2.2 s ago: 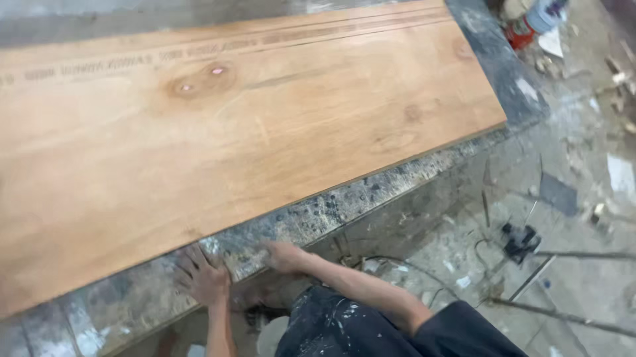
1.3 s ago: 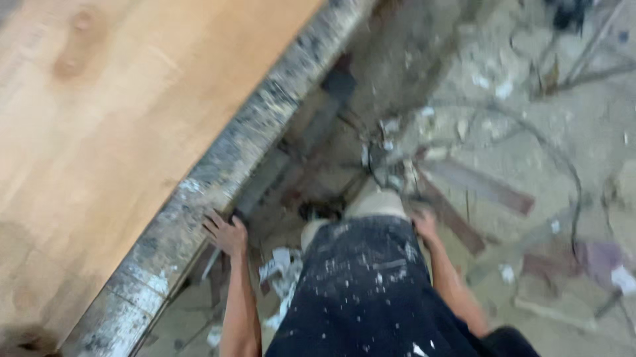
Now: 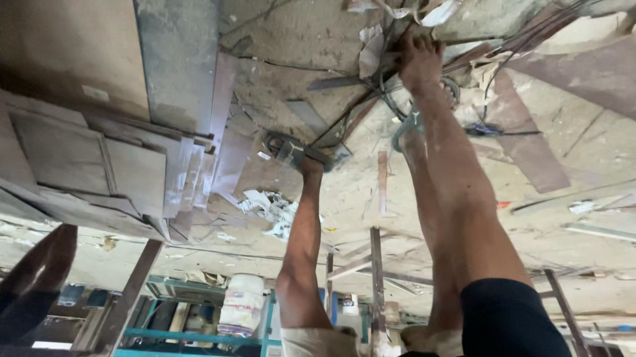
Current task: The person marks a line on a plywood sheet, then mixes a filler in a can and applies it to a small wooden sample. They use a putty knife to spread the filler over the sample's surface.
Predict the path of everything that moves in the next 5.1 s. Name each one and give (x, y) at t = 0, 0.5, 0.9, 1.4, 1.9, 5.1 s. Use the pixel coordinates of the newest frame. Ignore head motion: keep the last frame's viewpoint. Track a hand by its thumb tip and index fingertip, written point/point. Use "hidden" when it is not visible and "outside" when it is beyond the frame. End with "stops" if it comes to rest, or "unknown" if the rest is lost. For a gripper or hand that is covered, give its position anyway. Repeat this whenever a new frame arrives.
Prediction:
small grey scraper piece: hidden (402, 186) outside outside outside hidden
right hand: (391, 59)/(404, 28) (416, 207)/(428, 188) outside outside outside outside

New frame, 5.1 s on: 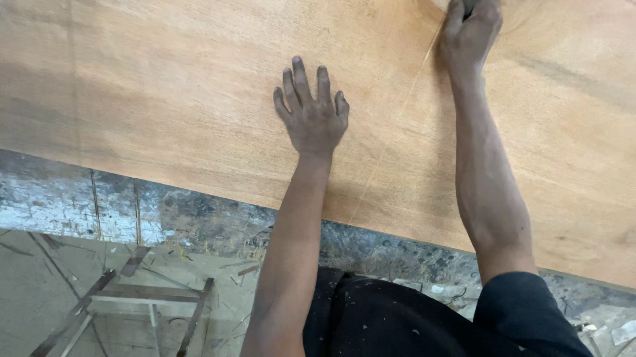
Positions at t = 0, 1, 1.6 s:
small grey scraper piece: (468, 7) (452, 21) (430, 64)
right hand: outside/(455, 4) (442, 26)/(436, 27) (428, 70)/(427, 65)

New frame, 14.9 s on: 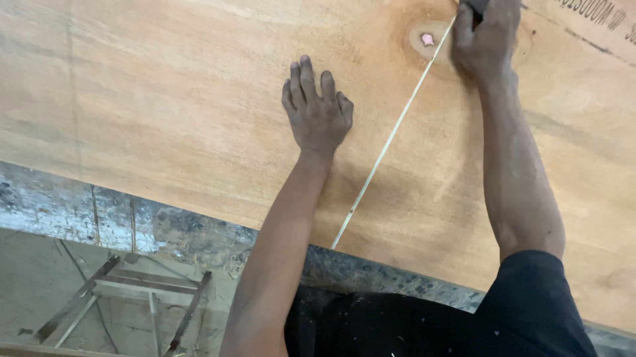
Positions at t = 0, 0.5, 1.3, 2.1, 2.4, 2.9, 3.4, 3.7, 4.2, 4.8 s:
small grey scraper piece: (475, 8) outside outside outside (475, 14) outside (454, 48) (428, 93) (571, 96) (472, 134)
left hand: (336, 92)/(326, 70) (336, 100)/(322, 76) (339, 112)/(325, 87) (350, 98)/(338, 75) (349, 97)/(340, 75) (348, 97)/(338, 76) (346, 99)/(336, 78) (343, 101)/(335, 77) (334, 121)/(319, 94) (338, 96)/(318, 82)
right hand: (465, 21)/(464, 14) outside outside outside outside outside unknown

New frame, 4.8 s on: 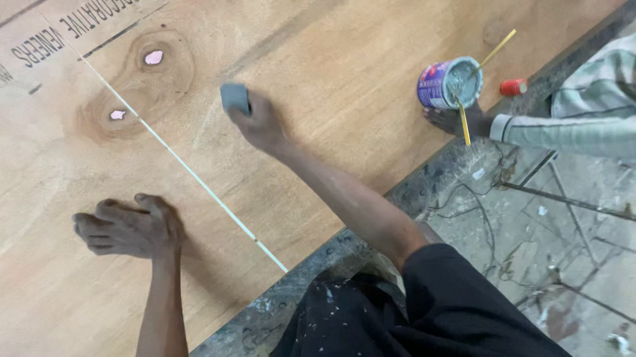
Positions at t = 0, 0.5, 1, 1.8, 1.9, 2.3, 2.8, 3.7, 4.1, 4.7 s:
left hand: (132, 191)/(112, 199) (364, 324)/(364, 284) outside (533, 310)/(505, 282) (424, 262)/(409, 247) (332, 122)/(319, 119) (421, 17)/(340, 10) (391, 48)/(318, 28) (396, 40)/(322, 20) (400, 20)/outside
right hand: (222, 97)/(230, 99) (439, 225)/(444, 211) (444, 110)/(446, 92) (440, 123)/(431, 110) (447, 146)/(434, 137) (505, 167)/(497, 161) (477, 18)/outside outside outside outside

